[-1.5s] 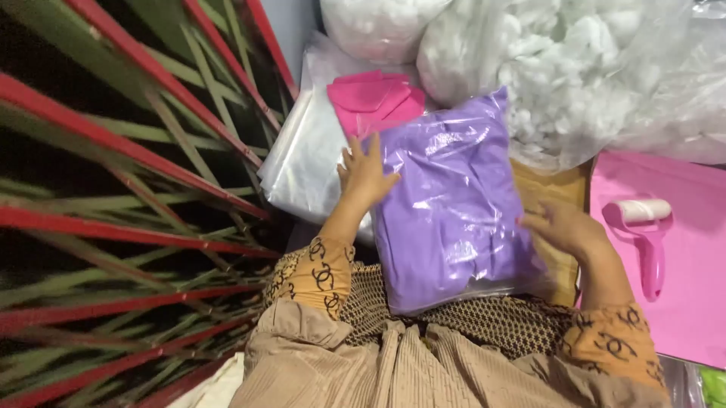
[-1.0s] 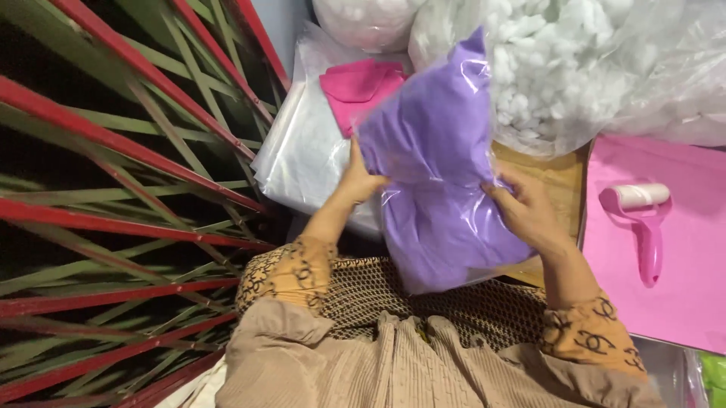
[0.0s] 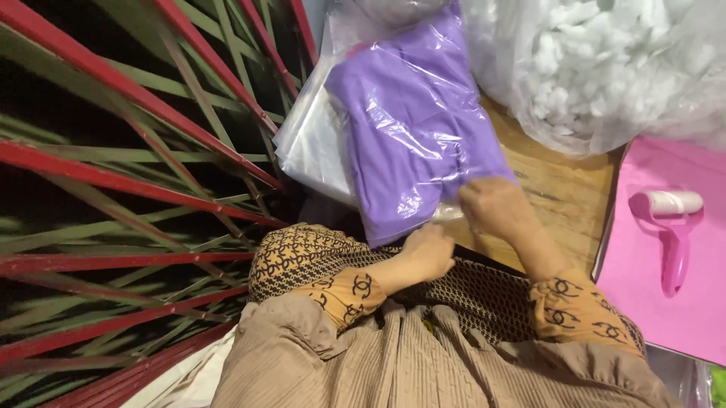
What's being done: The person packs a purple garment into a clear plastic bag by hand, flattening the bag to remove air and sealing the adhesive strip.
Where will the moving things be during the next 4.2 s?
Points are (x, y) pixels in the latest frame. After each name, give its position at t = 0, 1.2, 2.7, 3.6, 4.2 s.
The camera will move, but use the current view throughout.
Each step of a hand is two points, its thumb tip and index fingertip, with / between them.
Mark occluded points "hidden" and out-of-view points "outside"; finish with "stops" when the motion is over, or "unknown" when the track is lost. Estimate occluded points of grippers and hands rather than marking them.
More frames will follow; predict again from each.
purple fabric item in clear plastic bag: (415, 130) (420, 135) (439, 161) (435, 154) (439, 160)
left hand: (450, 266)/(442, 250) (424, 190)/(412, 172) (391, 157)/(385, 138) (394, 144)/(389, 120) (421, 142)/(405, 117)
right hand: (458, 199)/(463, 200) (441, 203)/(447, 196) (387, 123)/(381, 117) (367, 84)/(377, 92) (445, 123)/(452, 102)

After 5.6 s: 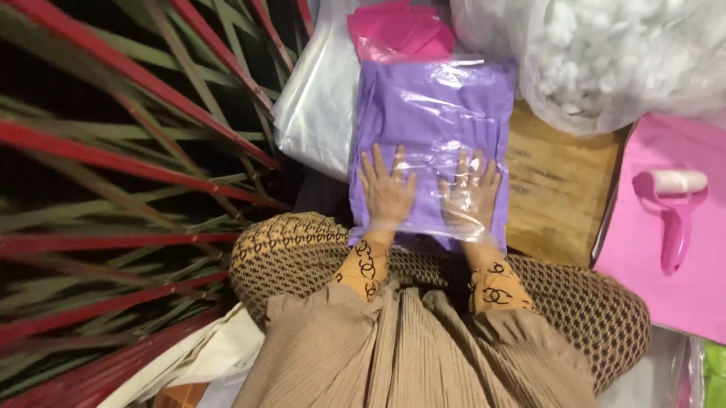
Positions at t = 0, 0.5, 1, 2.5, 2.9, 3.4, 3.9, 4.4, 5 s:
purple fabric item in clear plastic bag: (433, 153) (438, 138) (420, 108) (425, 103) (431, 106) (433, 108) (429, 113) (426, 108) (432, 90)
left hand: (418, 172)/(401, 142) (410, 130)/(376, 97) (426, 159)/(415, 128) (406, 204)/(419, 189) (425, 169)/(427, 164) (425, 94)/(406, 78) (405, 70)/(375, 37) (405, 86)/(375, 53) (396, 178)/(412, 150)
right hand: (441, 180)/(462, 155) (443, 173)/(467, 109) (438, 147)/(450, 119) (495, 197)/(489, 176) (540, 155)/(539, 148) (460, 104)/(470, 83) (422, 68)/(428, 36) (466, 106)/(468, 77) (544, 131)/(554, 92)

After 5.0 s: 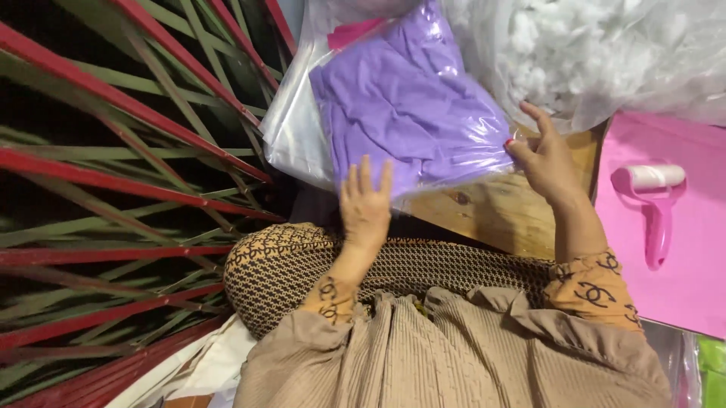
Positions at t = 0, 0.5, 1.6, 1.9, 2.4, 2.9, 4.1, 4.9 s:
purple fabric item in clear plastic bag: (406, 111) (425, 163) (505, 169) (526, 168) (455, 122) (447, 148) (424, 130) (419, 133)
left hand: (380, 193)/(392, 166) (323, 97)/(291, 73) (396, 87)/(392, 69) (433, 179)/(442, 155) (437, 66)/(457, 33) (370, 145)/(348, 117) (479, 218)/(479, 206) (465, 221)/(459, 219)
right hand: (510, 144)/(517, 108) (585, 121)/(598, 120) (641, 134)/(639, 126) (693, 119)/(701, 97) (528, 233)/(532, 240) (528, 191)/(533, 179) (490, 188)/(480, 166) (497, 178)/(495, 174)

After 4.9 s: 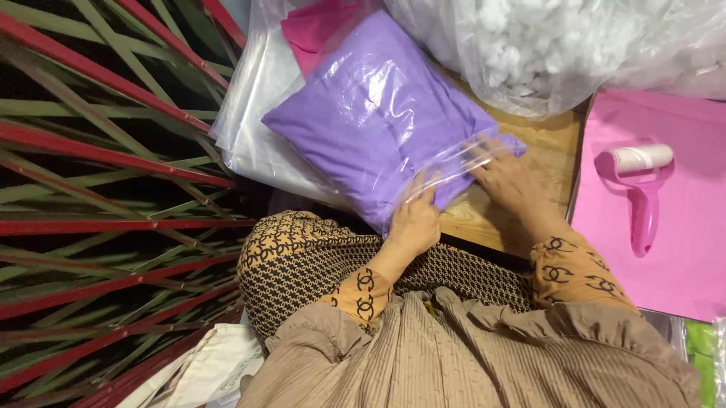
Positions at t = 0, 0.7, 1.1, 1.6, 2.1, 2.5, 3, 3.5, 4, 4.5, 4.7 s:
purple fabric item in clear plastic bag: (386, 122) (389, 126) (389, 124) (395, 127) (393, 127) (394, 122) (380, 119) (382, 130) (373, 117) (477, 125) (525, 143)
left hand: (440, 216)/(434, 213) (449, 186)/(449, 155) (462, 209)/(458, 176) (448, 213)/(443, 205) (446, 223)/(441, 225) (442, 186)/(423, 158) (420, 209)/(417, 183) (441, 263)/(445, 240) (383, 215)/(395, 200) (359, 161)/(340, 78) (385, 102)/(357, 81)
right hand: (472, 167)/(470, 162) (466, 176)/(464, 152) (462, 165)/(473, 127) (448, 172)/(452, 135) (454, 168)/(459, 133) (451, 167)/(469, 123) (427, 186)/(434, 152) (442, 213)/(438, 189) (477, 190)/(465, 155) (686, 103)/(680, 107) outside

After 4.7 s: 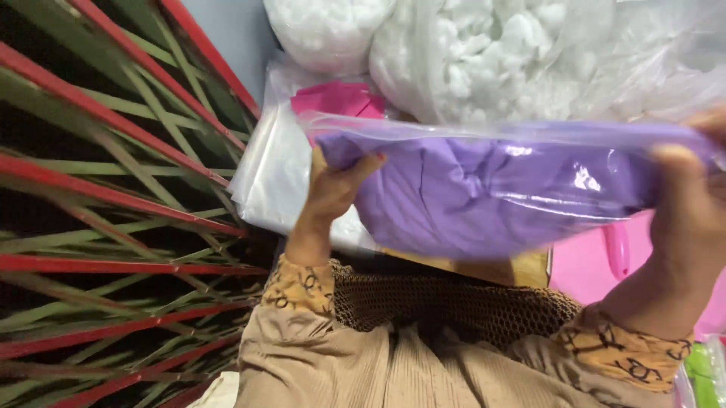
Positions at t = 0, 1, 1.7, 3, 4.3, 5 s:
purple fabric item in clear plastic bag: (493, 185) (505, 178) (444, 120) (494, 212) (433, 188) (434, 194)
left hand: (378, 158)/(354, 143) (422, 169)/(423, 155) (356, 124)/(372, 110) (429, 195)/(424, 121) (385, 233)/(373, 242) (406, 199)/(401, 169)
right hand: (663, 148)/(689, 133) (610, 149)/(601, 136) (566, 175)/(539, 173) (543, 226)/(527, 192) (431, 145)/(450, 103) (421, 205)/(438, 179)

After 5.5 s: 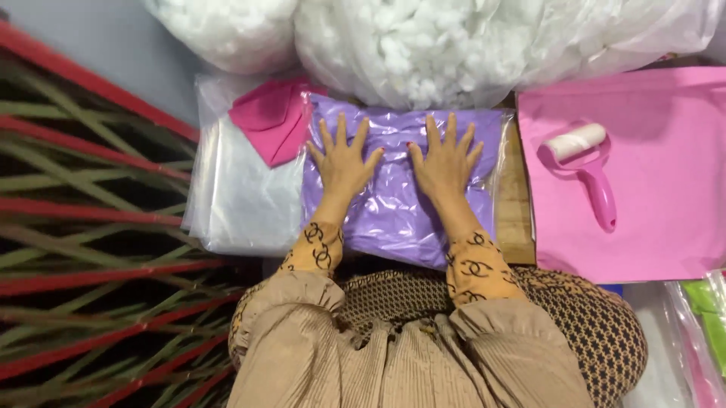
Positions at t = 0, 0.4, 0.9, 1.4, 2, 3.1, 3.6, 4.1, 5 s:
purple fabric item in clear plastic bag: (403, 184) (400, 172) (401, 174) (404, 180) (395, 171) (371, 179) (506, 224) (553, 114) (432, 153)
left hand: (380, 151)/(365, 120) (377, 144)/(360, 115) (410, 189)/(390, 161) (469, 251)/(489, 237) (439, 201)/(445, 164) (407, 226)/(421, 199) (316, 222)/(377, 176) (260, 44)/(293, 66) (330, 128)/(308, 120)
right hand: (411, 146)/(429, 118) (415, 138)/(436, 111) (430, 199)/(437, 170) (487, 236)/(491, 215) (475, 214)/(468, 190) (472, 215)/(471, 148) (626, 191)/(659, 172) outside (536, 123)/(542, 121)

